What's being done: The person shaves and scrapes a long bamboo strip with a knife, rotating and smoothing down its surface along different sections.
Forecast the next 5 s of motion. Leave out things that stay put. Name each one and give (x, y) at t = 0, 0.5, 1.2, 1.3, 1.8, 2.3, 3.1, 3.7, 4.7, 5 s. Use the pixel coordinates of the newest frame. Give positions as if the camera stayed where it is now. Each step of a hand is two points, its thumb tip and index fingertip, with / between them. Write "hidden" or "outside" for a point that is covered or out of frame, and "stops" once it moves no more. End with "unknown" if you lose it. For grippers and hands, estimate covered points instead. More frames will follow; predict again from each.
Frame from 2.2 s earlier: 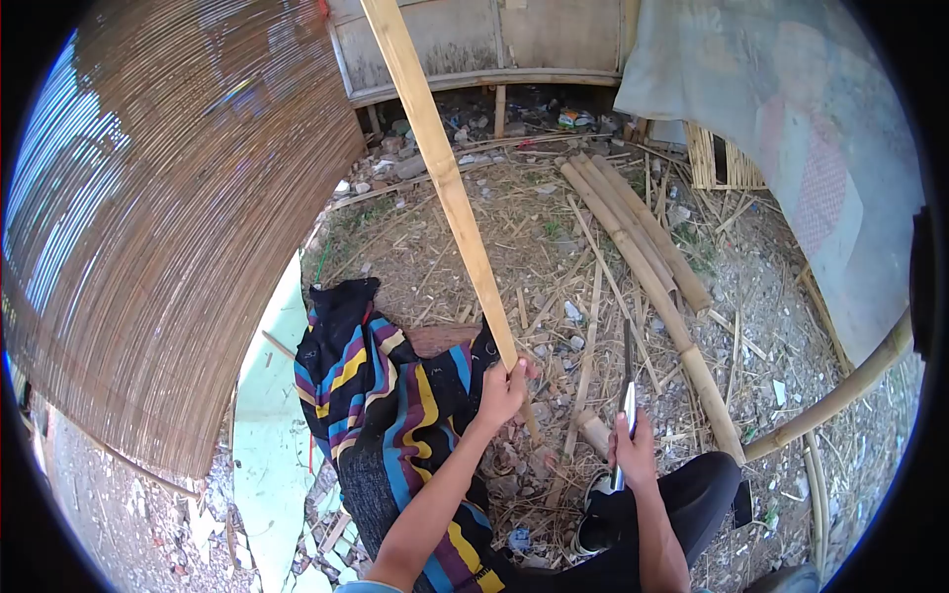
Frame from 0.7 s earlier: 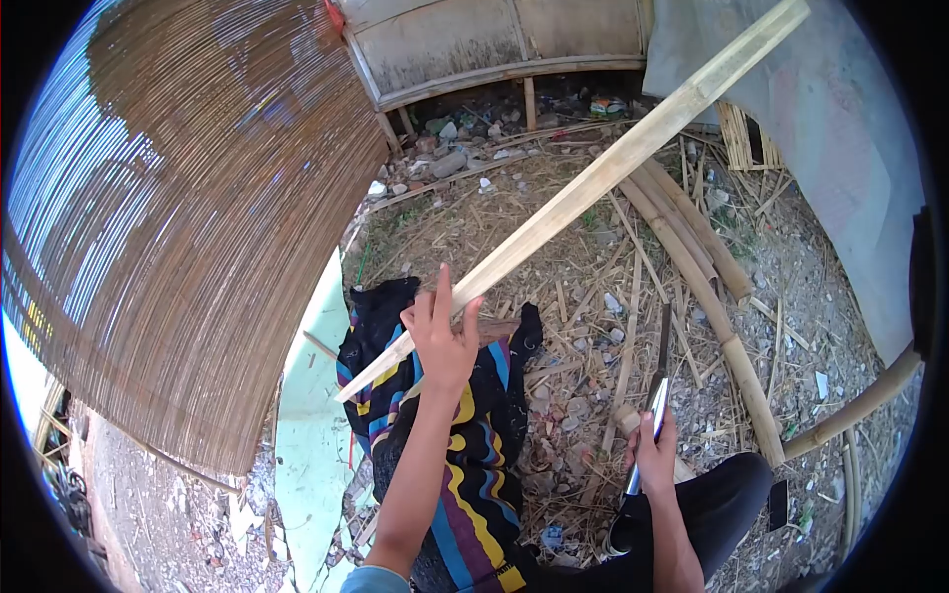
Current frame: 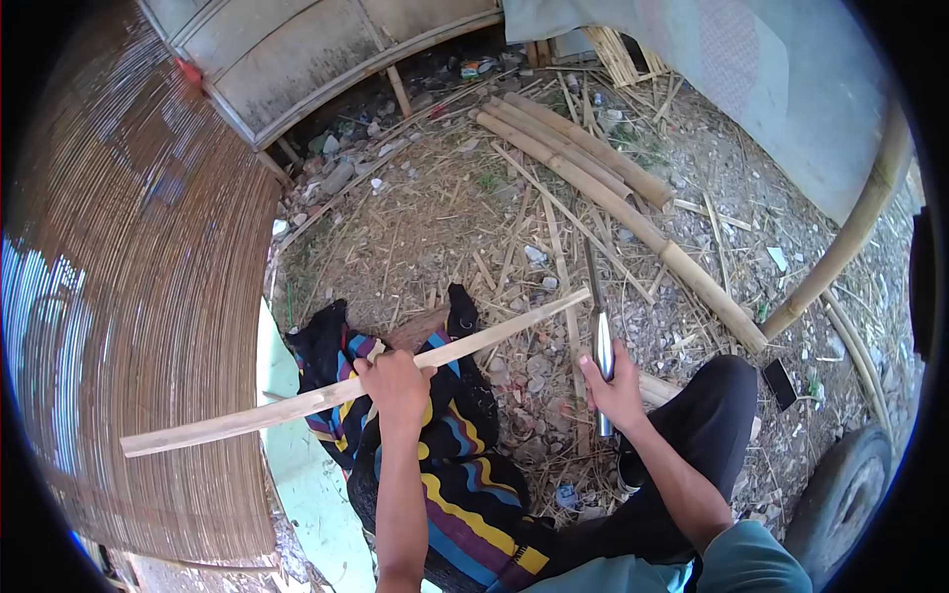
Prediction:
long bamboo strip: (363, 385) (387, 385) (424, 369) (423, 368) (390, 340) (322, 366) (319, 368) (301, 359) (300, 371) (325, 380)
metal-handled knife: (602, 334) (587, 346) (566, 349) (574, 351) (582, 340) (557, 352) (477, 409) (514, 421) (532, 424) (472, 436)
left hand: (428, 366)/(408, 365) (480, 381)/(463, 369) (489, 370)/(477, 344) (474, 352)/(462, 333) (339, 331)/(365, 325) (292, 366)/(342, 366) (321, 372)/(363, 362) (318, 370)/(365, 358) (276, 384)/(346, 353) (285, 384)/(336, 368)
right hand: (584, 353)/(599, 356) (561, 375)/(581, 359) (541, 383)/(573, 361) (547, 381)/(577, 362) (553, 374)/(576, 350) (549, 372)/(555, 369) (486, 429)/(491, 427) (517, 431)/(520, 436) (530, 433)/(536, 441) (481, 453)/(491, 445)

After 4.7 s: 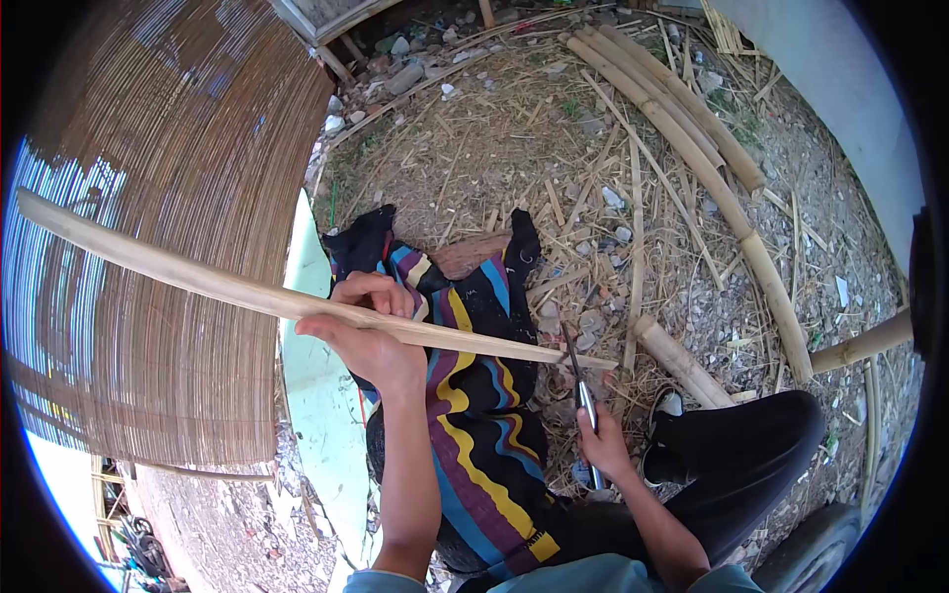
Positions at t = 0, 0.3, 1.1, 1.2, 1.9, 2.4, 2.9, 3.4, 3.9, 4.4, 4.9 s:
long bamboo strip: (323, 311) (357, 331) (367, 332) (371, 332) (353, 330) (356, 342) (368, 358) (359, 357) (388, 366) (358, 364) (393, 358)
metal-handled knife: (583, 397) (523, 409) (569, 397) (555, 397) (570, 394) (560, 387) (563, 386) (563, 389) (616, 404) (594, 390) (547, 398)
left hand: (286, 327)/(393, 292) (298, 334)/(375, 314) (284, 327)/(354, 321) (285, 330)/(358, 320) (277, 327)/(344, 317) (276, 335)/(338, 327) (279, 363)/(351, 351) (279, 353)/(345, 345) (288, 377)/(364, 359) (285, 378)/(364, 362) (296, 372)/(372, 350)
right hand: (579, 408)/(581, 416) (531, 434)/(541, 423) (567, 405)/(566, 415) (553, 413)/(554, 424) (566, 401)/(567, 403) (563, 403)/(572, 409) (563, 400)/(566, 401) (561, 402)/(568, 401) (611, 399)/(604, 419) (590, 389)/(591, 401) (550, 414)/(544, 417)

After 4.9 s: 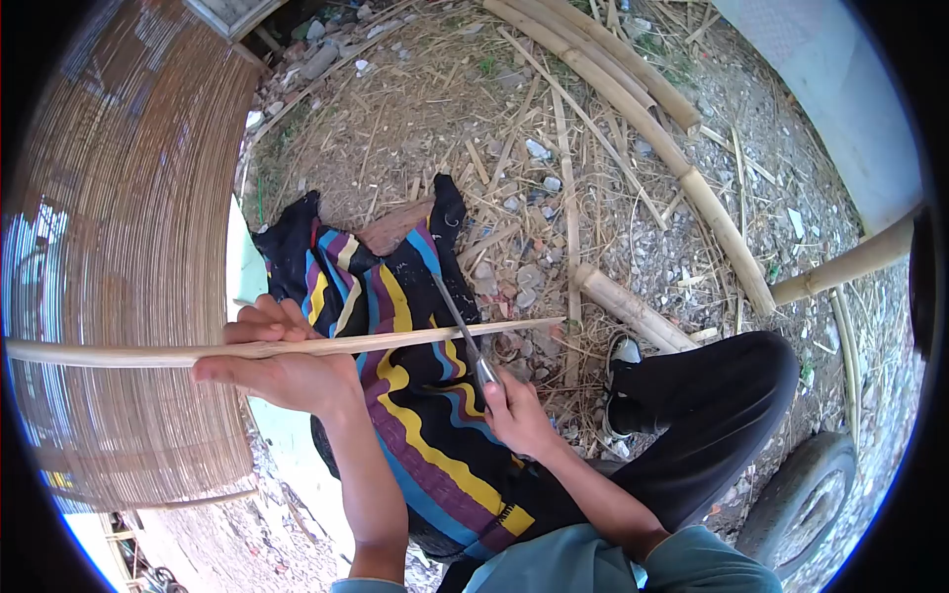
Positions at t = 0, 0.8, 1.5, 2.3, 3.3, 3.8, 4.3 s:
long bamboo strip: (282, 350) (256, 351) (222, 342) (204, 332) (208, 324) (212, 336) (226, 345)
metal-handled knife: (480, 365) (517, 363) (467, 366) (411, 379) (485, 370) (423, 366) (446, 390)
left hand: (191, 380)/(261, 344) (184, 368)/(252, 348) (192, 357)/(257, 336) (200, 339)/(264, 321) (216, 310)/(265, 311) (214, 326)/(270, 315) (218, 336)/(273, 327)
right hand: (485, 382)/(483, 385) (517, 375)/(525, 365) (470, 389)/(474, 384) (419, 411)/(423, 388) (487, 384)/(496, 382) (428, 389)/(436, 376) (449, 416)/(458, 403)

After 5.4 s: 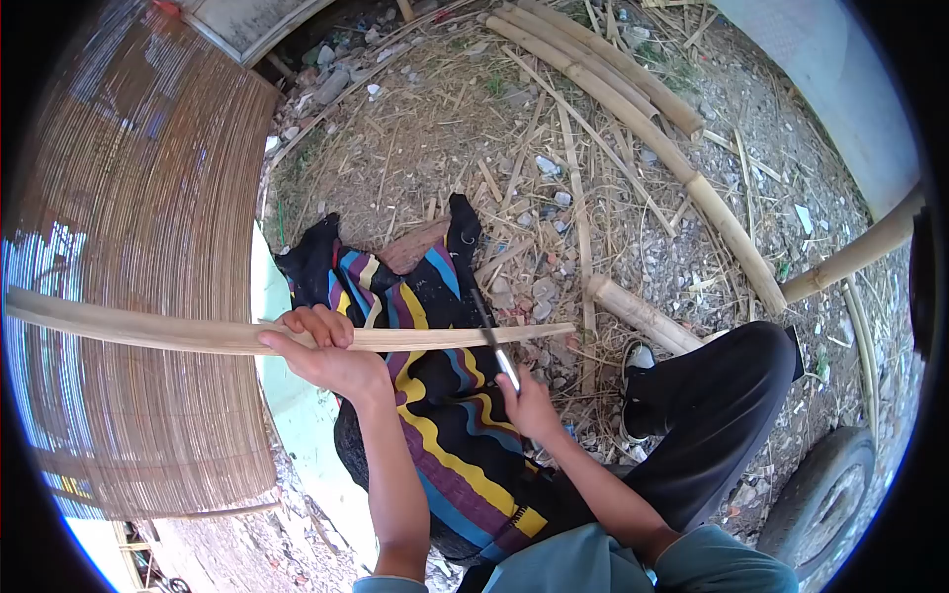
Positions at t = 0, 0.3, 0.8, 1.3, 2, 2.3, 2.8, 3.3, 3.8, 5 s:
long bamboo strip: (289, 339) (280, 330) (323, 330) (310, 322) (296, 320) (285, 320) (259, 314) (261, 312) (299, 311) (276, 355)
metal-handled knife: (501, 359) (547, 359) (520, 369) (514, 369) (521, 368) (564, 366) (515, 366) (513, 371) (545, 361) (462, 371)
left hand: (254, 332)/(302, 325) (256, 320)/(304, 314) (245, 348)/(300, 309) (248, 334)/(305, 308) (275, 313)/(315, 313) (276, 309)/(309, 311) (277, 303)/(310, 308) (279, 303)/(313, 306) (266, 303)/(303, 302) (289, 360)/(343, 337)
right hand: (502, 374)/(512, 375) (545, 365)/(547, 379) (519, 379)/(523, 376) (516, 379)/(515, 384) (521, 374)/(520, 389) (558, 364)/(554, 382) (515, 377)/(514, 388) (515, 381)/(513, 391) (538, 363)/(541, 377) (462, 394)/(474, 385)

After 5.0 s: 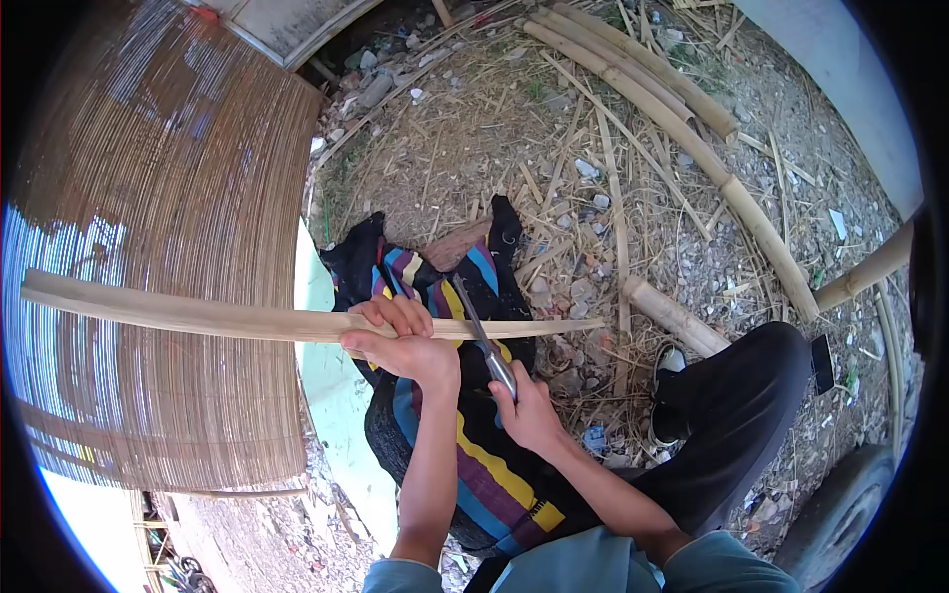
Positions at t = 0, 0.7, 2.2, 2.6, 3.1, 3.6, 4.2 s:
long bamboo strip: (319, 326) (337, 328) (369, 308) (369, 311) (385, 297) (400, 280) (386, 305)
metal-handled knife: (494, 359) (517, 374) (558, 358) (558, 372) (527, 355) (524, 335) (592, 370)
left hand: (330, 331)/(381, 315) (314, 334)/(364, 316) (321, 309)/(373, 296) (311, 307)/(359, 300) (332, 286)/(378, 292) (341, 260)/(375, 271) (330, 287)/(362, 294)
right hand: (492, 380)/(504, 373) (514, 388)/(528, 380) (556, 358)/(555, 365) (551, 373)/(554, 374) (524, 366)/(531, 366) (526, 347)/(529, 350) (587, 366)/(588, 383)

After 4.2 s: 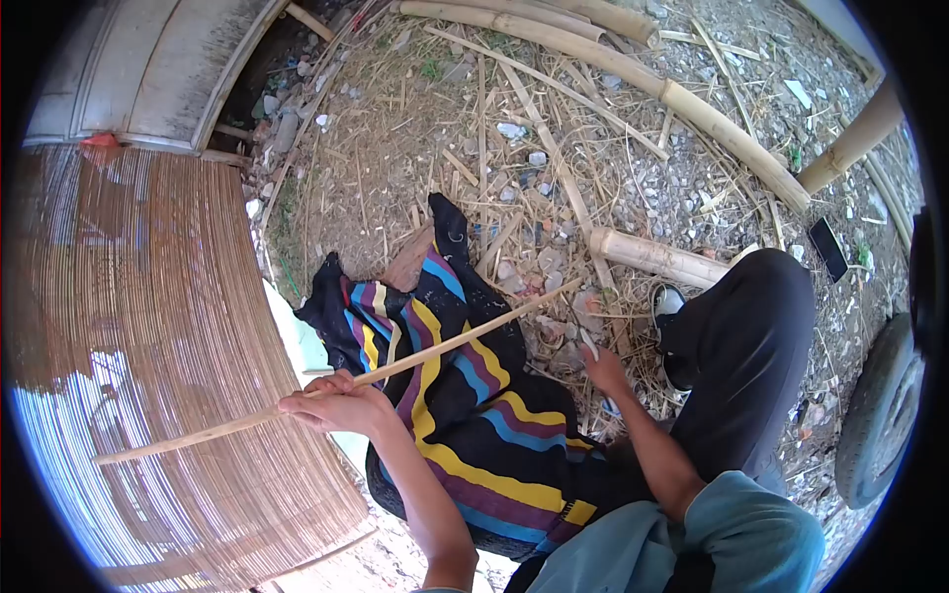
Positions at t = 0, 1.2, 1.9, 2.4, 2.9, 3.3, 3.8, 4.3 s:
long bamboo strip: (334, 393) (316, 408) (341, 405) (332, 410) (333, 402) (342, 398) (346, 398) (341, 411)
metal-handled knife: (586, 342) (484, 361) (479, 365) (483, 353) (487, 352) (583, 349) (490, 350) (498, 346)
left hand: (276, 400)/(308, 391) (284, 413)/(327, 396) (289, 423)/(329, 405) (286, 412)/(325, 408) (288, 408)/(327, 398) (287, 413)/(330, 404) (285, 420)/(322, 402) (291, 431)/(324, 410)
right hand: (578, 342)/(586, 356) (482, 373)/(504, 365) (482, 366)/(487, 369) (485, 358)/(499, 359) (485, 353)/(498, 368) (556, 308)/(565, 328) (487, 344)/(504, 362) (495, 345)/(509, 364)

